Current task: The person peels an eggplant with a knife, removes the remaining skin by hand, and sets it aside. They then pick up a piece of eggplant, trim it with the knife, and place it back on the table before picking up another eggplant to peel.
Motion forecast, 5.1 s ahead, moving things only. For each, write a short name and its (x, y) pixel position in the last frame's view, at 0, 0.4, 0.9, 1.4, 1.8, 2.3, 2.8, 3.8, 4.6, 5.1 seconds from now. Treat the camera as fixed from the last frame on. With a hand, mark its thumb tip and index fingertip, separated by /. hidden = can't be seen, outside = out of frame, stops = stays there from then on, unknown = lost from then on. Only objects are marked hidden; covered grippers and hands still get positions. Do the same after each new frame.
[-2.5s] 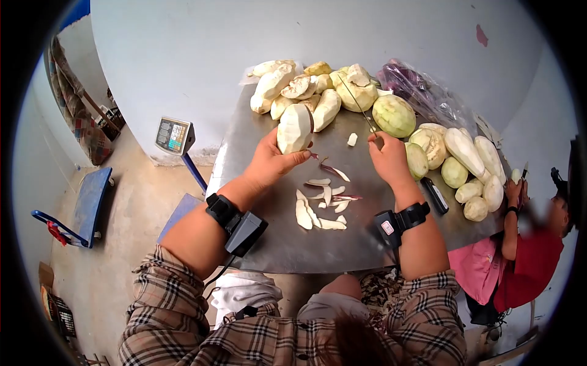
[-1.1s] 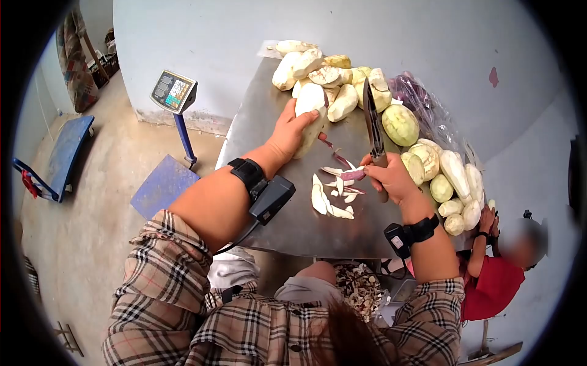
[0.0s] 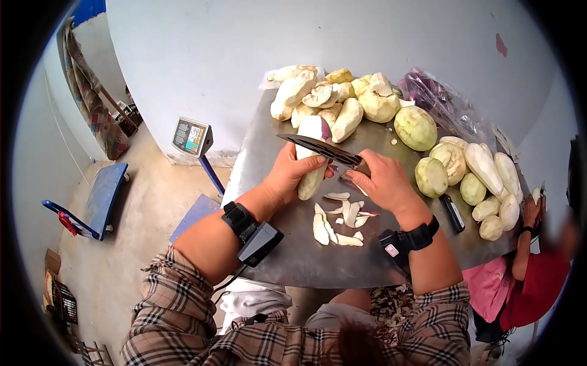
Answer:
peeled eggplant half: (312, 156) (313, 158) (317, 158) (315, 157) (318, 162) (312, 156) (323, 158) (314, 163) (319, 170) (317, 172)
long kitchen knife: (330, 152) (331, 149) (336, 144) (341, 141) (345, 143) (355, 136) (352, 136) (350, 138) (329, 150) (337, 145)
left hand: (325, 157)/(327, 143) (326, 154)/(325, 145) (330, 156)/(327, 141) (328, 161)/(326, 141) (329, 170)/(331, 142) (320, 171)/(326, 137) (334, 185)/(338, 151) (322, 167)/(330, 148) (317, 162)/(335, 159) (311, 160)/(331, 163)
right hand: (347, 173)/(364, 165) (349, 169)/(370, 164) (350, 165)/(371, 163) (355, 163)/(375, 164) (358, 164)/(373, 164) (365, 160)/(380, 160) (366, 161)/(385, 157) (362, 164)/(380, 160) (347, 173)/(364, 166) (350, 171)/(367, 164)

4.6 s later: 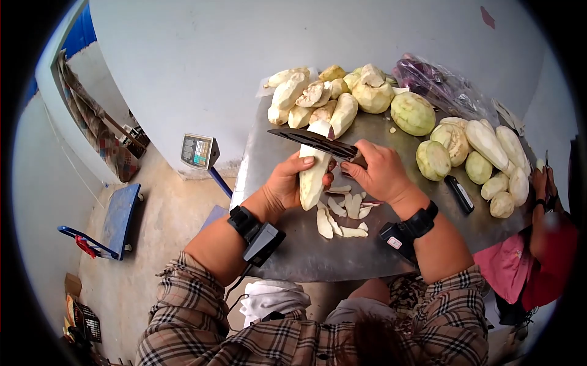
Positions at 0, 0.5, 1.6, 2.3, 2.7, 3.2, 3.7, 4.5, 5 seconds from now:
peeled eggplant half: (315, 165) (312, 166) (310, 150) (310, 151) (311, 152) (311, 153) (307, 153) (310, 156) (313, 156)
long kitchen knife: (323, 145) (330, 139) (340, 138) (340, 139) (339, 141) (340, 142) (341, 139) (340, 142) (341, 146)
left hand: (310, 157)/(330, 153) (304, 156)/(326, 156) (326, 165)/(323, 139) (327, 165)/(325, 146) (326, 170)/(327, 146) (328, 170)/(328, 146) (327, 166)/(326, 134) (327, 167)/(330, 145) (329, 169)/(330, 147)
right hand: (342, 164)/(359, 156) (345, 162)/(362, 154) (356, 156)/(374, 147) (357, 157)/(374, 150) (356, 159)/(372, 150) (358, 159)/(373, 151) (360, 157)/(376, 150) (359, 159)/(373, 152) (359, 161)/(373, 153)

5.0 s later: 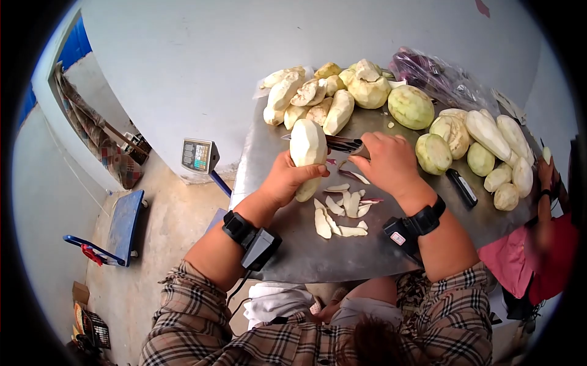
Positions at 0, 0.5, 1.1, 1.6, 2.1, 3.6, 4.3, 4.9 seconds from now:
peeled eggplant half: (308, 156) (301, 154) (304, 155) (310, 162) (314, 165) (292, 161) stops
long kitchen knife: (337, 144) (339, 137) (339, 140) (341, 128) (342, 115) (346, 150) (325, 152) (275, 190)
left hand: (324, 168)/(326, 145) (320, 163)/(320, 134) (321, 163)/(324, 136) (321, 172)/(329, 153) (318, 180)/(328, 153) (270, 132)/(302, 130) (260, 130)/(296, 129) (265, 131)/(295, 129)
right hand: (356, 158)/(370, 149) (358, 154)/(374, 146) (357, 156)/(371, 147) (360, 149)/(379, 144) (357, 143)/(376, 145) (372, 156)/(376, 149) (337, 171)/(331, 167) unknown

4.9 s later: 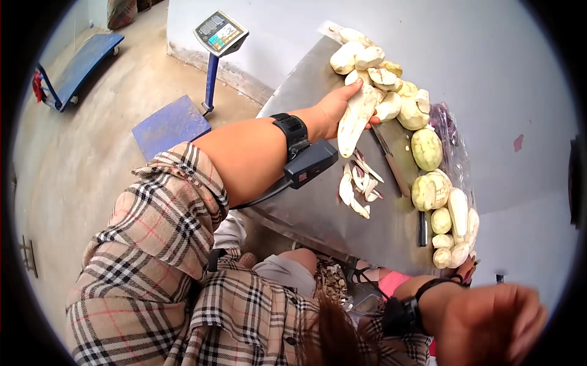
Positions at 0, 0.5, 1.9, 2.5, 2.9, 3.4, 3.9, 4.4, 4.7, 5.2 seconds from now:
peeled eggplant half: (357, 117) (358, 118) (357, 119) (349, 115) (348, 115) (347, 116) (348, 117) (347, 118) (346, 117) (342, 116)
bunch of eggplant peels: (360, 186) (360, 186) (360, 186) (359, 188) (357, 193) (359, 193) (356, 190) (362, 183) (390, 181) (419, 277)
left hand: (361, 79)/(377, 99) (358, 80)/(376, 101) (356, 82)/(371, 99) (349, 76)/(357, 92) (350, 76)/(357, 91) (352, 79)/(355, 92) (354, 80)/(358, 93) (356, 81)/(358, 94) (355, 82)/(356, 93) (349, 81)/(357, 98)

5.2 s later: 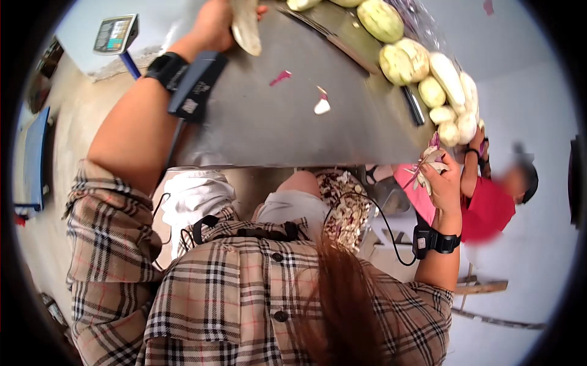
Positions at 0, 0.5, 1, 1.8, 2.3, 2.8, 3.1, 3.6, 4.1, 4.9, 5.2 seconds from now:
small white peel scrap: (322, 106) (322, 106) (322, 106) (322, 106) (323, 107) (320, 119) (316, 123) (323, 124) (327, 143) hidden hidden
right hand: (421, 165)/(424, 154) (397, 214)/(396, 217) (375, 140)/(372, 124) (321, 87)/(316, 82) (329, 114)/(319, 93) (330, 148)/(329, 117) (323, 160)/(325, 115) (326, 169)/(326, 132) (326, 168)/(325, 137) (362, 164)/(362, 156) (380, 167)/(375, 160)

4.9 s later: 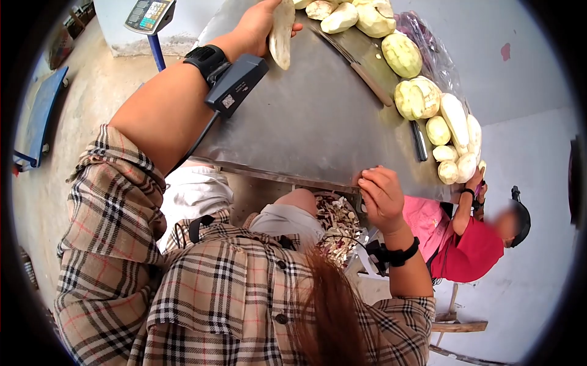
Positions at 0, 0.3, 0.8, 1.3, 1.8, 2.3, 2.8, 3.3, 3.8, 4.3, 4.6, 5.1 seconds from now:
peeled eggplant half: (282, 32) (281, 32) (282, 34) (283, 32) (281, 32) (282, 34) (289, 30) (290, 32) (301, 29) (314, 2) (309, 5) (307, 2)
long kitchen knife: (353, 63) (353, 63) (353, 63) (353, 63) (353, 63) (353, 63) (353, 63) (350, 62) outside outside outside outside
left hand: outside/(295, 8) outside/(294, 7) outside/(298, 8) outside/(297, 7) outside/(291, 6) outside/(294, 5) outside/(300, 4) (291, 13)/(296, 9) (313, 11)/(309, 0) outside outside outside
right hand: (362, 188)/(363, 181) (378, 194)/(375, 187) (383, 237)/(384, 231) (353, 186)/(356, 170) (346, 189)/(350, 183) (359, 215)/(362, 215) (394, 110)/(397, 99) (368, 87)/(373, 80) (408, 30)/(397, 20) (388, 37)/(368, 37) (378, 40)/(360, 45) (372, 39)/(364, 41)

